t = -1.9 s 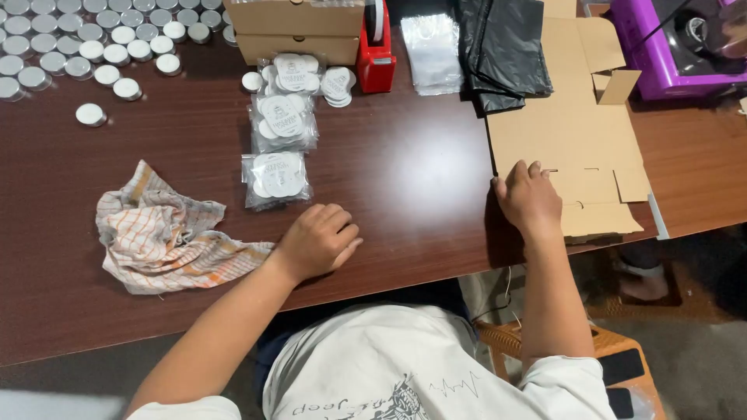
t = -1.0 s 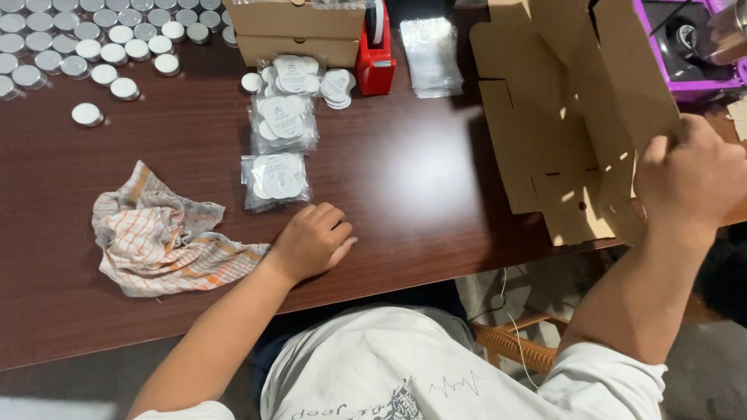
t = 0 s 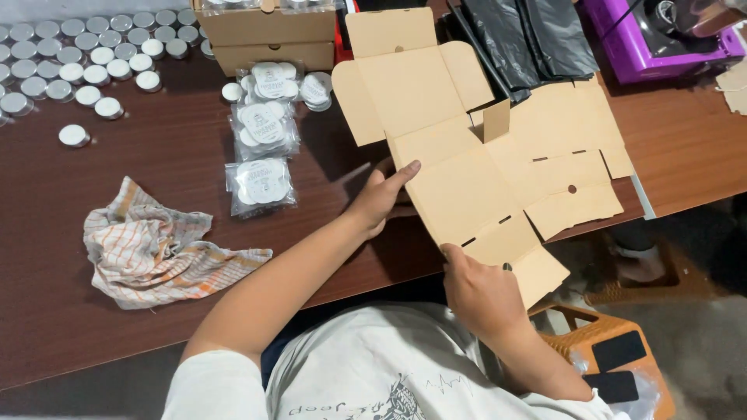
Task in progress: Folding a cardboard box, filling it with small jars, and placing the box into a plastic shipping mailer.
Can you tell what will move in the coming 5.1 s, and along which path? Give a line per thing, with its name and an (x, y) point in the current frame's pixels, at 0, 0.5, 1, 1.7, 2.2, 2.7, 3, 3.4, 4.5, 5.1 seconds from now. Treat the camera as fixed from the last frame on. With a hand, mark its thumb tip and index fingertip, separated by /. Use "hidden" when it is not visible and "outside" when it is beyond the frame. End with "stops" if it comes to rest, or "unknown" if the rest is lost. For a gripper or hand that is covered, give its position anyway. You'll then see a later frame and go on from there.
brown cardboard box: (449, 169) (440, 187) (426, 206) (437, 91) (463, 216) (448, 153) (442, 194) (441, 196) (445, 182) (446, 179)
left hand: (418, 153)/(400, 155) (383, 151)/(386, 144) (392, 150)/(399, 150) (222, 190)/(294, 159) (308, 182)/(309, 165) (382, 207)/(388, 214) (447, 278)/(452, 284) (407, 278)/(400, 279) (334, 254)/(324, 248) (325, 246)/(305, 229)
right hand: (451, 273)/(448, 253) (452, 263)/(450, 218) (375, 231)/(332, 240) (570, 16)/(561, 15) unknown

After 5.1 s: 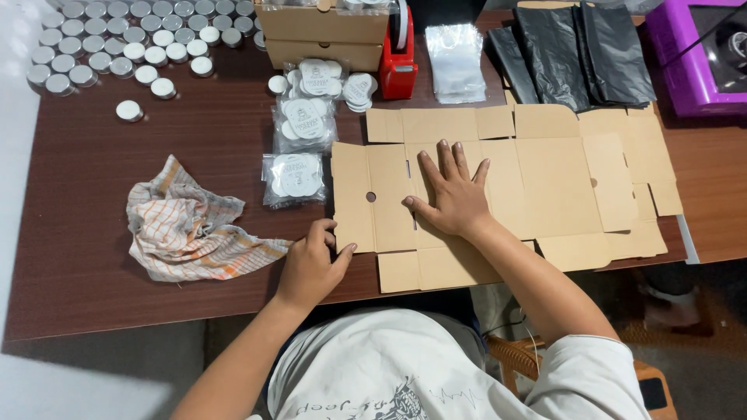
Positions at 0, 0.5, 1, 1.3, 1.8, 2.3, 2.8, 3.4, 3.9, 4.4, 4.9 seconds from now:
brown cardboard box: (479, 196) (478, 200) (492, 200) (498, 197) (498, 198) (495, 199) (483, 199) (478, 199) (477, 200) (475, 205) (482, 210)
left hand: (348, 247)/(331, 227) (354, 249)/(339, 226) (398, 248)/(380, 206) (450, 253)/(437, 206) (437, 224)/(415, 180) (404, 225)/(393, 175) (380, 224)/(371, 195) (362, 230)/(363, 209) (361, 231)/(357, 209) (357, 234)/(353, 213) (368, 228)/(363, 204)
right hand: (405, 199)/(422, 155) (406, 201)/(421, 159) (416, 192)/(422, 160) (450, 174)/(444, 153) (443, 174)/(440, 159) (432, 154)/(414, 153) (421, 143)/(417, 101) (416, 133)/(411, 133) (415, 130)/(411, 129) (420, 123)/(420, 119) (420, 136)/(414, 142)

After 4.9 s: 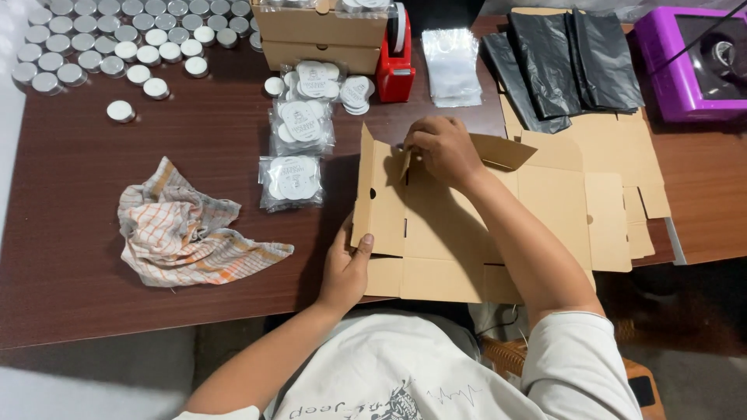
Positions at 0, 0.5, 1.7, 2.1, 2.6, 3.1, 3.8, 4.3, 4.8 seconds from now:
brown cardboard box: (479, 215) (476, 217) (482, 204) (485, 205) (471, 213) (459, 216) (456, 196) stops
left hand: (367, 233)/(361, 209) (369, 233)/(356, 202) (374, 239)/(361, 214) (377, 251)/(362, 216) (364, 177)/(361, 187) (386, 176)/(396, 156) (370, 210)/(381, 150) (382, 191)/(389, 180) (385, 195)/(394, 185)
right hand: (417, 141)/(411, 147) (418, 144)/(410, 152) (435, 302)/(411, 257) (436, 281)/(420, 266) (463, 310)/(438, 301) (440, 308)/(430, 300) (429, 287)/(437, 276) (428, 264)/(432, 249) (428, 253)/(422, 237)

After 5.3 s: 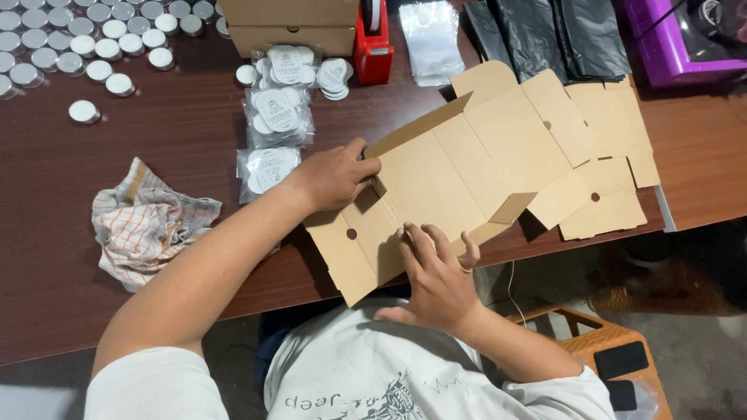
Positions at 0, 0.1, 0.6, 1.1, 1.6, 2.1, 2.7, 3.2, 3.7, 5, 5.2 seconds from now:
brown cardboard box: (444, 181) (444, 181) (446, 179) (452, 158) (453, 158) (451, 157) (450, 159) (452, 159) (452, 173) (432, 207) (432, 207)
left hand: (369, 179)/(377, 169) (370, 178)/(378, 168) (360, 187)/(372, 179) (365, 175)/(364, 166) (366, 184)/(354, 163) (368, 182)/(358, 147) (381, 203)/(361, 187) (401, 220)/(376, 164) (362, 197)/(371, 165) (357, 193)/(380, 170) (355, 193)/(378, 170)
right hand: (373, 303)/(402, 238) (364, 302)/(403, 235) (374, 288)/(397, 236) (423, 267)/(420, 263) (435, 249)/(453, 214) (417, 257)/(416, 231) (403, 247)/(408, 243) (442, 231)/(456, 200) (458, 226)/(473, 209) (460, 152)/(467, 135) (457, 156)/(461, 148)

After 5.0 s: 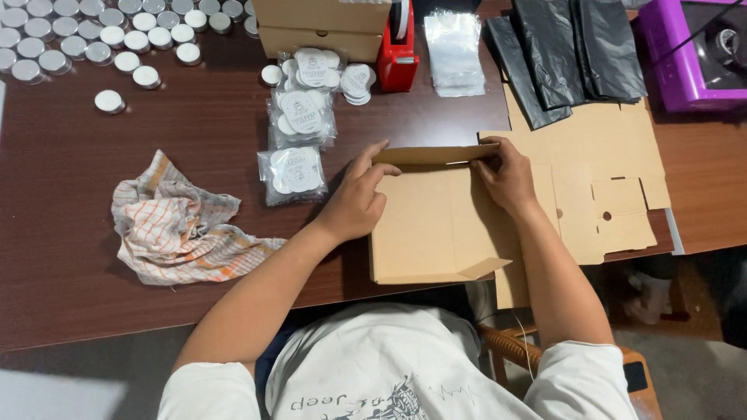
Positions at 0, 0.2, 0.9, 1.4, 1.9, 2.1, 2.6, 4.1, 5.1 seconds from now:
clear bag of round white labels: (293, 174) (293, 174) (293, 174) (298, 172) (310, 185) (315, 187) (317, 186) (421, 247) (404, 250)
left hand: (373, 196)/(398, 175) (372, 196)/(397, 175) (383, 188)/(391, 162) (306, 174)/(258, 148) (325, 198)/(271, 144) (330, 208)/(288, 146) (331, 208)/(299, 145) (410, 267)/(410, 229) (443, 222)/(431, 205)
right hand: (475, 162)/(483, 145) (472, 165)/(477, 158) (466, 173)/(473, 172) (470, 176)/(470, 167) (464, 177)/(468, 166) (464, 177)/(467, 166) (465, 171)/(466, 154) (457, 178)/(466, 164) (457, 180)/(468, 167)

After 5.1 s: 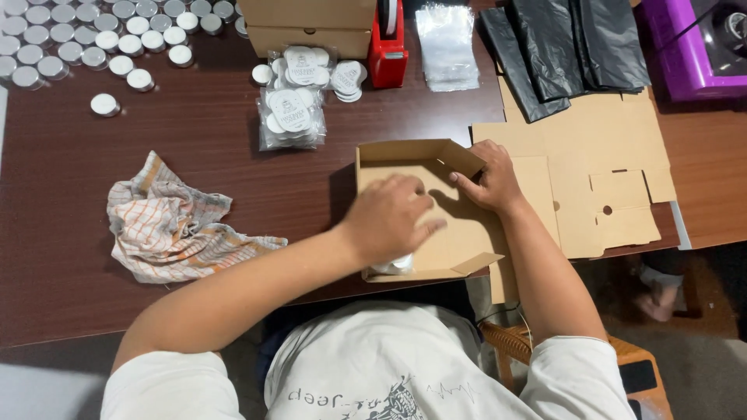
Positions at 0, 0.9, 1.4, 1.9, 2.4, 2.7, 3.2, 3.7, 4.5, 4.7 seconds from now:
clear bag of round white labels: (291, 113) (295, 113) (298, 112) (420, 188) (404, 191) (384, 194) (385, 192) (385, 192) (385, 192) hidden
clear bag of round white labels: hidden hidden hidden (287, 126) (287, 126) (287, 126) (295, 123) (292, 128) (314, 144) (384, 175)
left hand: (433, 219)/(421, 202) (315, 121)/(257, 99) (303, 132)/(271, 92) (405, 212)/(440, 171) (422, 207)/(410, 193) (421, 207)/(407, 202) (322, 125)/(286, 102) (301, 151)/(267, 112) (315, 174)/(307, 121) (372, 203)/(397, 141)

